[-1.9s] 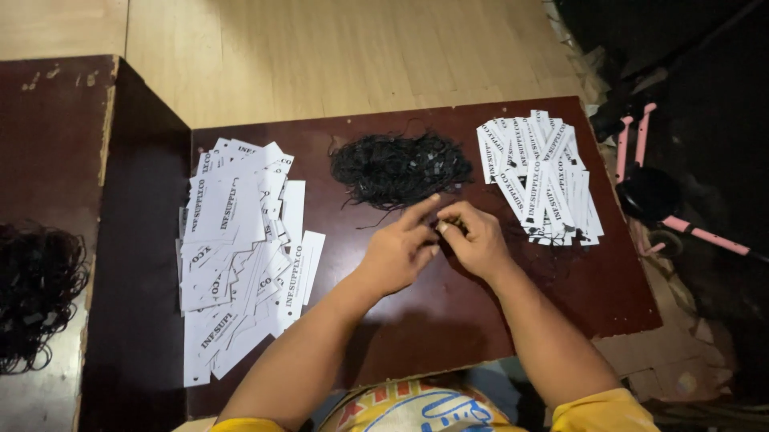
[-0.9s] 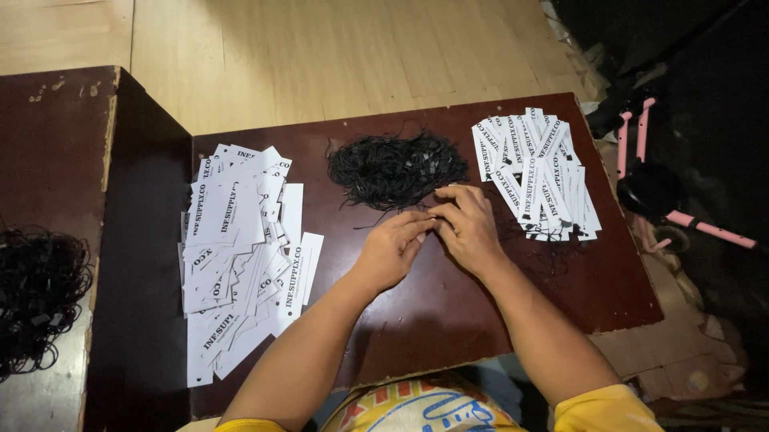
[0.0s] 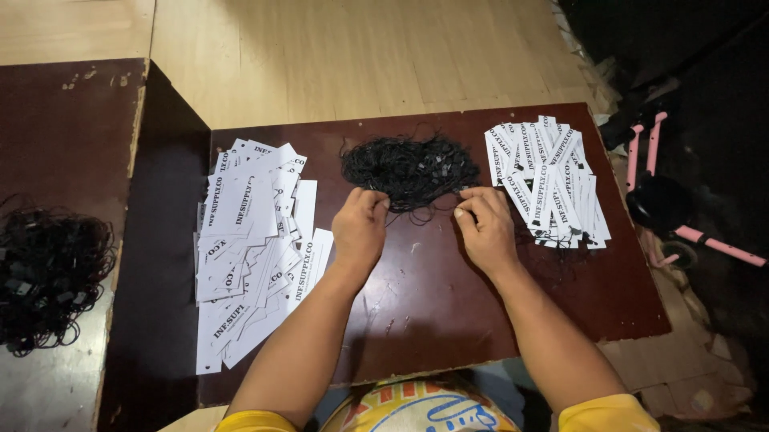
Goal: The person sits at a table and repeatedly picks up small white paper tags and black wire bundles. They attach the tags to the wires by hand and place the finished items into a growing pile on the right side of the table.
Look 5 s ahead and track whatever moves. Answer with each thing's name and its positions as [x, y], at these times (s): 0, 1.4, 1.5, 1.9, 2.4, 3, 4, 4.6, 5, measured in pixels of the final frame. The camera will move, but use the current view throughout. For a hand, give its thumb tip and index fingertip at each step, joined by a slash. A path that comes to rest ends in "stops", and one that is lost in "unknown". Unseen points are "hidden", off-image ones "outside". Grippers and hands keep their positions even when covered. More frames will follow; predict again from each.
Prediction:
black string with plastic seal: [425, 211] [430, 212] [428, 223] [418, 244] [415, 242] [334, 235] [320, 231] [333, 226] [333, 228]
white printed paper tag: hidden hidden hidden hidden hidden hidden [258, 202] [319, 211] [332, 212]
left hand: [383, 202]/[382, 202] [408, 220]/[410, 213] [414, 229]/[416, 222] [417, 242]/[420, 218] [401, 219]/[397, 208] [271, 214]/[256, 209] [271, 212]/[269, 211] [308, 240]/[317, 203] [320, 226]/[328, 207]
right hand: [458, 209]/[461, 213] [452, 212]/[451, 206] [438, 222]/[434, 215] [420, 244]/[419, 240] [424, 233]/[422, 238] [335, 230]/[334, 232] [325, 230]/[326, 232] [336, 218]/[338, 220] [335, 222]/[337, 226]

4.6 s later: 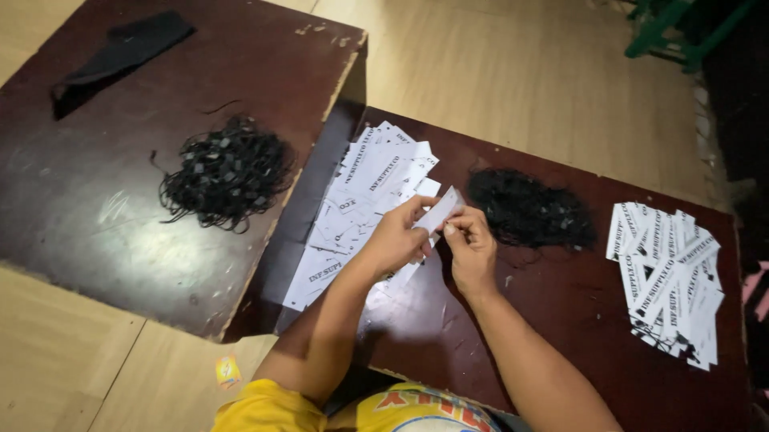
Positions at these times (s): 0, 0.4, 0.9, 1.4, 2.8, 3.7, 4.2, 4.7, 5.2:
white printed paper tag: [437, 212] [447, 218] [431, 207] [433, 218] [424, 247] [422, 243] [441, 208] [443, 202] [438, 210]
left hand: [421, 234]/[440, 205] [436, 226]/[446, 212] [432, 224]/[418, 213] [428, 227]/[443, 208] [441, 229]/[442, 231] [419, 200]/[424, 205] [436, 211]/[432, 210] [434, 222]/[430, 221] [432, 209]/[427, 211]
right hand: [448, 225]/[449, 227] [443, 228]/[445, 232] [446, 225]/[446, 229] [448, 225]/[448, 227] [443, 235]/[446, 239] [443, 236]/[451, 230] [454, 229]/[460, 219] stops

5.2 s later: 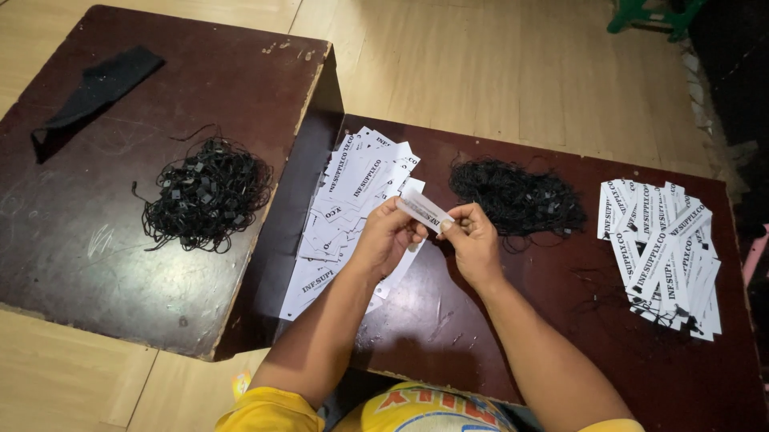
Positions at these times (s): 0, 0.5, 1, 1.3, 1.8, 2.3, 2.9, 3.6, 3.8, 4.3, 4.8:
black string with plastic seal: [433, 236] [423, 222] [420, 240] [430, 231] [427, 224] [439, 237] [447, 229] [509, 261] [541, 266] [588, 293] [630, 314]
white printed paper tag: [424, 209] [449, 204] [414, 241] [446, 235] [442, 194] [450, 197] [467, 191] [526, 216] [561, 230] [645, 259] [693, 287]
left hand: [417, 209]/[412, 211] [404, 211]/[403, 217] [399, 211]/[395, 219] [435, 222]/[426, 226] [423, 225]/[422, 233] [437, 231]/[435, 236] [443, 238]/[441, 223] [470, 269]/[478, 235] [483, 273]/[490, 246] [511, 263]/[520, 247] [566, 300]/[575, 280]
right hand: [445, 223]/[450, 214] [475, 213]/[473, 213] [425, 250]/[419, 232] [444, 234]/[433, 227] [463, 221]/[473, 197] [446, 227]/[443, 233] [461, 221]/[456, 226] [521, 247]/[517, 249] [555, 261]/[550, 263] [627, 293]/[624, 294] [677, 320]/[682, 320]

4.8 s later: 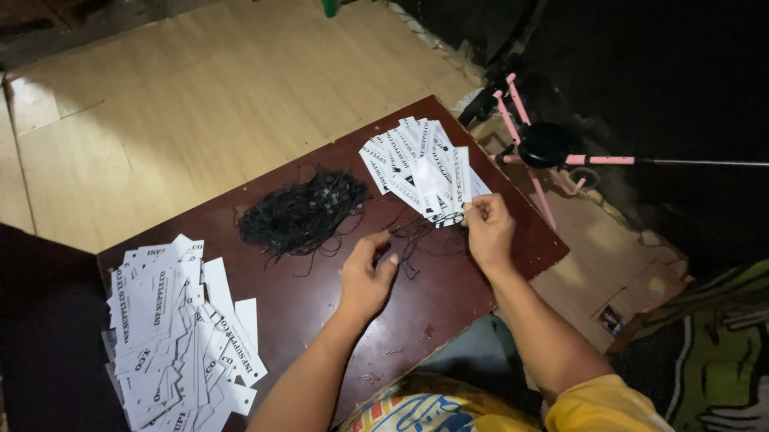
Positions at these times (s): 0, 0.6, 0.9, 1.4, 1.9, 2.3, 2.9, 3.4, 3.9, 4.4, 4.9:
black string with plastic seal: hidden hidden hidden hidden hidden [359, 210] [359, 214] [352, 232] [356, 233] [355, 226] [353, 227]
left hand: [394, 256]/[389, 237] [392, 261]/[389, 243] [392, 261]/[389, 244] [344, 237]/[343, 226] [315, 253]/[311, 245] [322, 259]/[317, 251] [320, 261]/[317, 251] [350, 258]/[328, 222] [357, 241]/[355, 234] [349, 238]/[347, 239] [345, 239]/[343, 240]
right hand: [471, 207]/[473, 206] [463, 207]/[462, 196] [464, 208]/[461, 198] [396, 210]/[388, 204] [367, 213]/[363, 207] [367, 213]/[364, 206] [367, 212]/[367, 215] [358, 226]/[353, 225] [359, 230]/[354, 227] [366, 222]/[361, 218] [366, 219]/[363, 218]

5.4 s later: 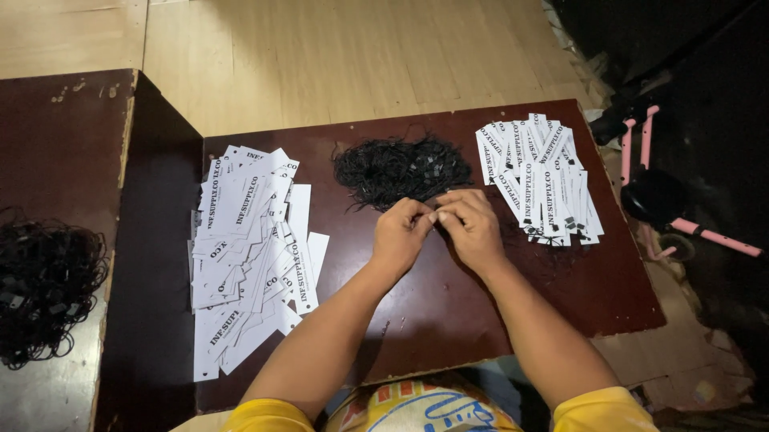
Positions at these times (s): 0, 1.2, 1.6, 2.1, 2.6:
black string with plastic seal: [435, 215] [410, 240] [416, 233] [413, 233] [412, 226]
left hand: [434, 216]/[431, 215] [413, 235]/[412, 206] [407, 227]/[414, 221] [410, 229]/[409, 237] [407, 234]/[404, 229]
right hand: [440, 212]/[437, 214] [413, 241]/[404, 231] [421, 227]/[421, 231] [414, 234]/[417, 234] [418, 226]/[420, 231]

